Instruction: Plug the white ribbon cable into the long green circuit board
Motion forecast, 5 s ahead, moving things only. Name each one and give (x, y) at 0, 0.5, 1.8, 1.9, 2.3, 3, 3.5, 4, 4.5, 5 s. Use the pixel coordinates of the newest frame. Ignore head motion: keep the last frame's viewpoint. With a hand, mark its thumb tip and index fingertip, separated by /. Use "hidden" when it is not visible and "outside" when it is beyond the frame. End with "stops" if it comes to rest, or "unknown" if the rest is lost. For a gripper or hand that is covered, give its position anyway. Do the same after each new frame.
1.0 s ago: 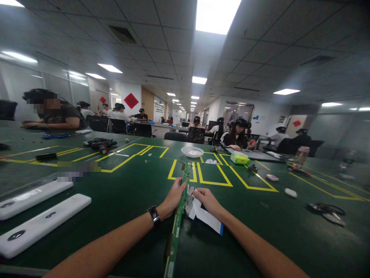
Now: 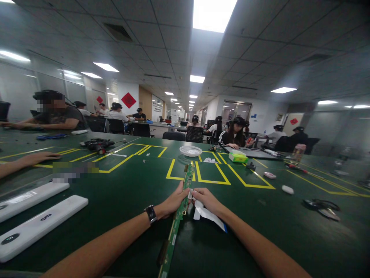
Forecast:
long green circuit board: (180, 212) (180, 210) (190, 189) (195, 185) (190, 190) (189, 206) (192, 206) (191, 208) (183, 210) (173, 204)
white ribbon cable with blue tip: (206, 214) (205, 211) (209, 195) (210, 193) (209, 194) (207, 199) (205, 200) (202, 206) (204, 211) (203, 207)
left hand: (190, 188)/(191, 183) (189, 185)/(190, 182) (183, 179)/(186, 175) (183, 180)/(186, 176) (184, 185)/(187, 183) (191, 200)/(194, 202) (189, 195)/(192, 189) (192, 196)/(191, 193) (185, 196)/(190, 191) (185, 196)/(187, 186)
right hand: (191, 192)/(193, 200) (190, 190)/(192, 199) (208, 188)/(206, 185) (210, 186)/(208, 184) (208, 187)/(204, 184) (203, 191)/(197, 189) (200, 192)/(201, 186) (194, 197)/(195, 191) (198, 195)/(198, 190) (198, 193)/(197, 188)

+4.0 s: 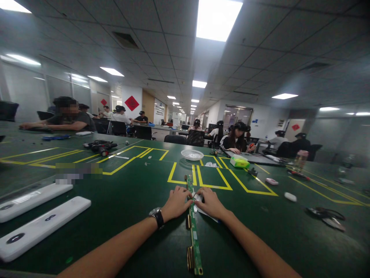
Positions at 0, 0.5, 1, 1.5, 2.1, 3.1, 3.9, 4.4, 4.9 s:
long green circuit board: (192, 213) (184, 215) (174, 208) (174, 206) (172, 212) (174, 215) (177, 217) (180, 214) (197, 192)
white ribbon cable with blue tip: (203, 211) (205, 216) (204, 212) (206, 216) (202, 218) (199, 220) (206, 220) (208, 217) (219, 203)
left hand: (193, 200)/(192, 198) (187, 201)/(191, 196) (186, 201)/(189, 190) (186, 190)/(188, 183) (189, 186)/(189, 187) (188, 186)/(188, 187) (192, 190)/(196, 188) (191, 187)/(195, 193) (182, 179)/(186, 181)
right hand: (196, 201)/(197, 196) (200, 199)/(199, 195) (200, 198)/(198, 193) (198, 193)/(200, 194) (194, 192)/(198, 198) (193, 193)/(196, 199) (194, 195)/(196, 201) (196, 192)/(197, 200) (216, 187)/(218, 191)

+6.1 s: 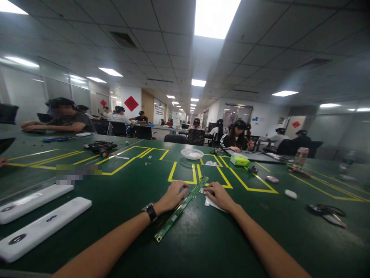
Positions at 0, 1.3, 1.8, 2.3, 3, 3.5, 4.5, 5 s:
long green circuit board: (186, 203) (184, 220) (173, 214) (173, 215) (173, 215) (175, 216) (191, 206) (189, 214)
white ribbon cable with blue tip: (211, 202) (205, 210) (207, 212) (206, 216) (201, 219) (205, 216) (213, 204) (212, 207)
left hand: (187, 189)/(189, 187) (193, 203)/(192, 192) (185, 193)/(187, 182) (190, 185)/(191, 191) (189, 184)/(190, 191) (190, 186)/(192, 194) (186, 186)/(187, 183) (188, 188)/(190, 185)
right hand: (207, 192)/(203, 190) (200, 198)/(199, 195) (201, 196)/(200, 193) (196, 195)/(196, 196) (193, 192)/(195, 197) (194, 193)/(195, 196) (208, 187)/(209, 190) (204, 195)/(203, 194)

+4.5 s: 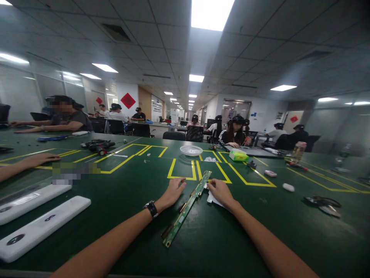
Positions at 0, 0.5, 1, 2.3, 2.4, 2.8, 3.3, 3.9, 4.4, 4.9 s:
long green circuit board: (191, 202) (189, 210) (189, 201) (185, 203) (183, 207) (184, 211) (177, 206) (176, 207) stops
white ribbon cable with blue tip: (213, 199) (211, 202) (211, 198) (207, 201) (206, 202) (203, 206) (203, 207) (208, 212) (201, 213) (201, 213)
left hand: (185, 183)/(186, 179) (187, 185)/(189, 181) (189, 187)/(191, 185) (192, 200)/(197, 195) (190, 199)/(195, 192) (189, 192)/(189, 186) (188, 193)/(192, 181) (190, 186)/(193, 185) (189, 180)/(190, 186) (190, 180)/(191, 186)
right hand: (208, 183)/(208, 186) (204, 190)/(202, 190) (206, 187)/(204, 187) (203, 190)/(202, 188) (202, 191)/(200, 189) (197, 195)/(195, 192) (195, 197)/(193, 193) (197, 196)/(197, 192) (193, 188)/(195, 197) (194, 187)/(196, 196)

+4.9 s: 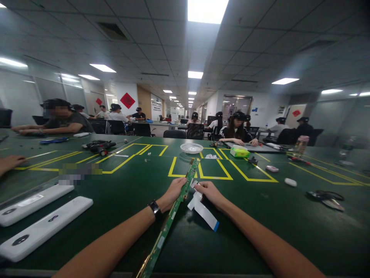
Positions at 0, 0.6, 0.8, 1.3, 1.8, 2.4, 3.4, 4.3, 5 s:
long green circuit board: (176, 207) (177, 206) (177, 207) (179, 208) (181, 208) (186, 200) (189, 197) (184, 206) (176, 206)
white ribbon cable with blue tip: (202, 210) (202, 209) (201, 209) (204, 208) (209, 211) (214, 200) (210, 193) (207, 197) (202, 200)
left hand: (190, 178)/(191, 183) (189, 178)/(191, 182) (189, 178)/(191, 182) (191, 180)/(193, 182) (194, 184)/(198, 188) (188, 178)/(190, 181) (184, 177)/(188, 177) (191, 190)/(194, 184) (185, 193)/(194, 183)
right hand: (194, 184)/(196, 193) (195, 184)/(196, 193) (194, 184)/(197, 193) (194, 184)/(196, 192) (195, 188)/(198, 196) (203, 179)/(204, 187) (206, 185)/(205, 183) (202, 189)/(198, 186) (198, 191)/(197, 188)

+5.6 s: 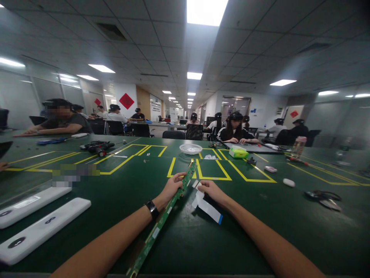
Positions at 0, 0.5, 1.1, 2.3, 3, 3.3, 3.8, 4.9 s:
long green circuit board: (173, 203) (174, 204) (174, 206) (176, 208) (177, 208) (179, 208) (186, 203) (187, 199)
white ribbon cable with blue tip: (205, 206) (201, 210) (200, 210) (202, 210) (207, 209) (208, 209) (213, 200) (209, 197)
left hand: (182, 186)/(188, 174) (187, 181)/(188, 174) (187, 182)/(188, 174) (188, 181)/(187, 171) (190, 185)/(191, 175) (191, 185)/(192, 174) (188, 182)/(184, 171) (184, 183)/(188, 176)
right hand: (197, 188)/(198, 190) (194, 188)/(194, 192) (193, 188)/(194, 193) (193, 187)/(195, 193) (194, 187)/(197, 193) (194, 186)/(198, 193) (202, 181)/(203, 188) (205, 185)/(204, 184)

